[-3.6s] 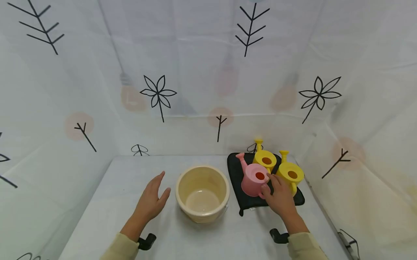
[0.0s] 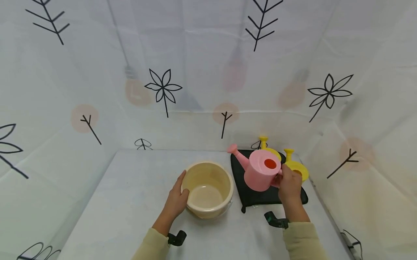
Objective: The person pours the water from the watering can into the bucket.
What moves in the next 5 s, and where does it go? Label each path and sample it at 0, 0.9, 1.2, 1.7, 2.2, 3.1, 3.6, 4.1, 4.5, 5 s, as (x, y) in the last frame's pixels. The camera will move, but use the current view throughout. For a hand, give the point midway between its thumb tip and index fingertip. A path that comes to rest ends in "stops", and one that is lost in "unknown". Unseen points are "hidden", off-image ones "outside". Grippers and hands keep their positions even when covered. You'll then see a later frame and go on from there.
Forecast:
pink watering can: (261, 170) (255, 173) (252, 174) (247, 176) (245, 176) (243, 175) stops
right hand: (286, 171) (278, 167) (274, 168) (269, 168) (266, 167) (261, 166) (260, 166) stops

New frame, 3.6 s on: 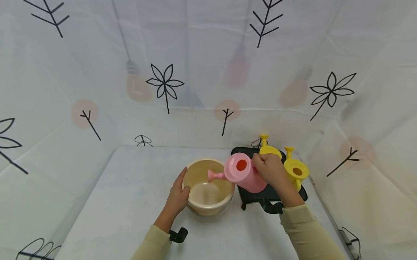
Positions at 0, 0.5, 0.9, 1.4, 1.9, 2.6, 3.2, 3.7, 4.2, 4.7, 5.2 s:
right hand: (262, 163) (261, 164) (260, 163) (259, 162) (258, 163) (257, 163) (255, 163) stops

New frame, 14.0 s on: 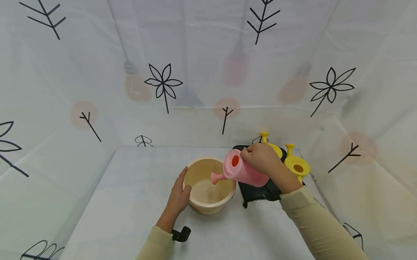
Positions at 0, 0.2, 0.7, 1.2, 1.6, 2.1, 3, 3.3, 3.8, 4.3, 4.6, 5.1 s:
pink watering can: (244, 169) (244, 169) (243, 168) (244, 168) (244, 169) (243, 168) (243, 168) (244, 169) (248, 172) (252, 174) (257, 177) (261, 182)
right hand: (254, 158) (254, 158) (254, 157) (254, 157) (255, 157) (254, 156) (254, 157) (255, 158) (264, 164) (272, 171) (279, 174) (285, 179)

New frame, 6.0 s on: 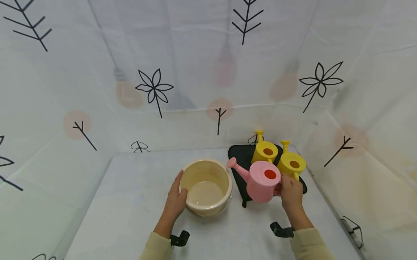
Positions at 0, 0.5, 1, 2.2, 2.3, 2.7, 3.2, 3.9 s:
pink watering can: (263, 181) (261, 180) (259, 178) (254, 175) stops
right hand: (286, 179) (286, 183) (282, 183) (270, 182) (270, 182) (271, 181) (281, 183) (296, 183)

